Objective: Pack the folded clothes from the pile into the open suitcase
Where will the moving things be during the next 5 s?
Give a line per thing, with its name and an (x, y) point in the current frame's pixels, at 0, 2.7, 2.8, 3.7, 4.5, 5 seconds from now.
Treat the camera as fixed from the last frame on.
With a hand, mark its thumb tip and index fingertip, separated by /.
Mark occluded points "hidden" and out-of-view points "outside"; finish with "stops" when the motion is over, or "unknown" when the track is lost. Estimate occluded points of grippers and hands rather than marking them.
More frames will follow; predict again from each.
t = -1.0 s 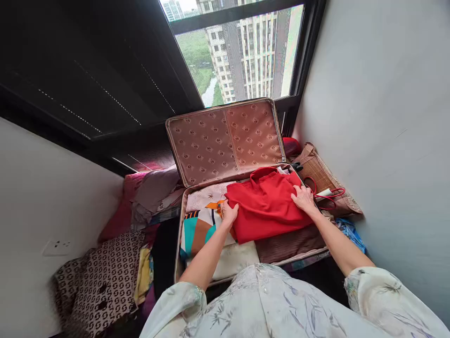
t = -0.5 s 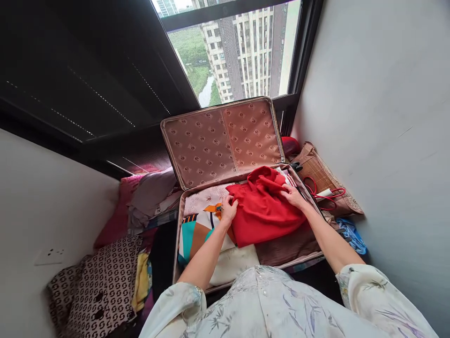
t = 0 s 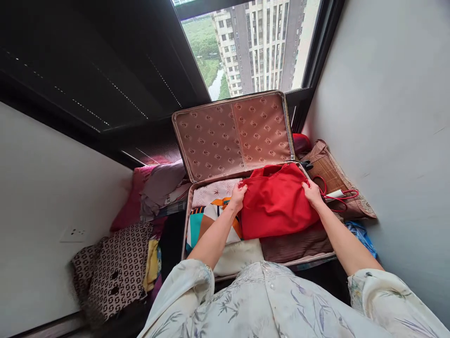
red garment: (277, 202) (286, 202) stops
folded black garment: (172, 242) (155, 265) (144, 277) (201, 227) (209, 231) (204, 228)
left hand: (246, 187)/(245, 184) (154, 260)/(159, 256) (148, 266)/(152, 262) (192, 242)/(195, 236) (222, 269)/(226, 250) (156, 222)/(160, 219)
right hand: (302, 181)/(300, 182) (225, 250)/(220, 237) (221, 250)/(218, 235) (215, 201)/(217, 194) (204, 223)/(202, 209) (205, 236)/(201, 225)

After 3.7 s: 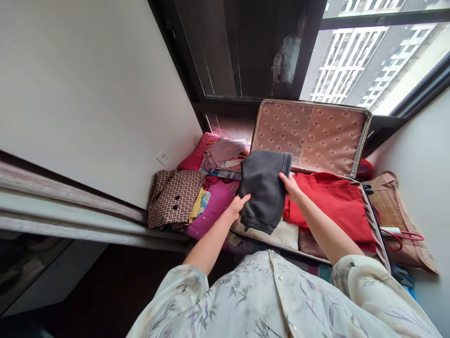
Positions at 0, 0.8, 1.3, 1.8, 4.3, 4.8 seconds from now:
folded black garment: (264, 189) (261, 198) (258, 192) stops
light pink garment: (224, 152) (224, 152) (224, 152) (226, 148) hidden (321, 199)
left hand: (253, 196)/(251, 195) (258, 232)/(266, 220) (220, 174)/(221, 173) (221, 156)/(215, 150) unknown
right hand: (279, 175)/(279, 173) (254, 192)/(254, 181) (249, 202)/(248, 193) (249, 203)/(247, 193) unknown

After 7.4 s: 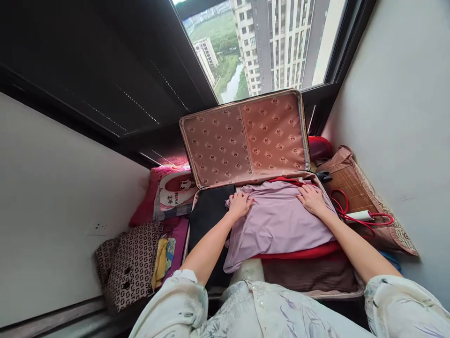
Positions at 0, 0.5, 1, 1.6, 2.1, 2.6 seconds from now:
light pink garment: (278, 222) (287, 212) (280, 223) (246, 235) stops
brown patterned garment: (130, 265) (130, 265) (130, 265) (130, 265) (127, 261) (119, 263)
left hand: (253, 201)/(250, 196) (260, 256)/(260, 222) (252, 262)/(250, 238) (152, 278)/(131, 276) (132, 275)/(129, 268) (95, 285)/(99, 278)
right hand: (299, 195)/(298, 189) (307, 222)/(305, 208) (294, 224)/(293, 206) (219, 256)/(218, 241) (223, 255)/(223, 240) (222, 255)/(222, 240)

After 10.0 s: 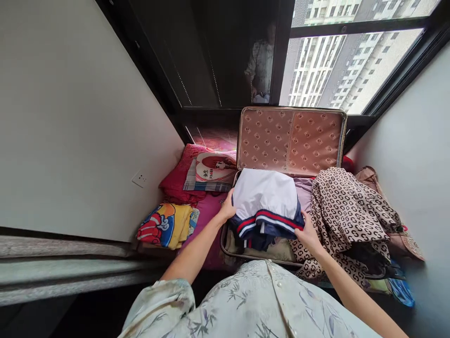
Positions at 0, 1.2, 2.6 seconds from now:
brown patterned garment: (346, 216) (348, 226) (339, 229)
left hand: (243, 209)/(238, 192) (264, 231)/(267, 218) (289, 243)/(299, 225)
right hand: (294, 231)/(296, 214) (311, 208)/(311, 194) (350, 278)/(347, 273)

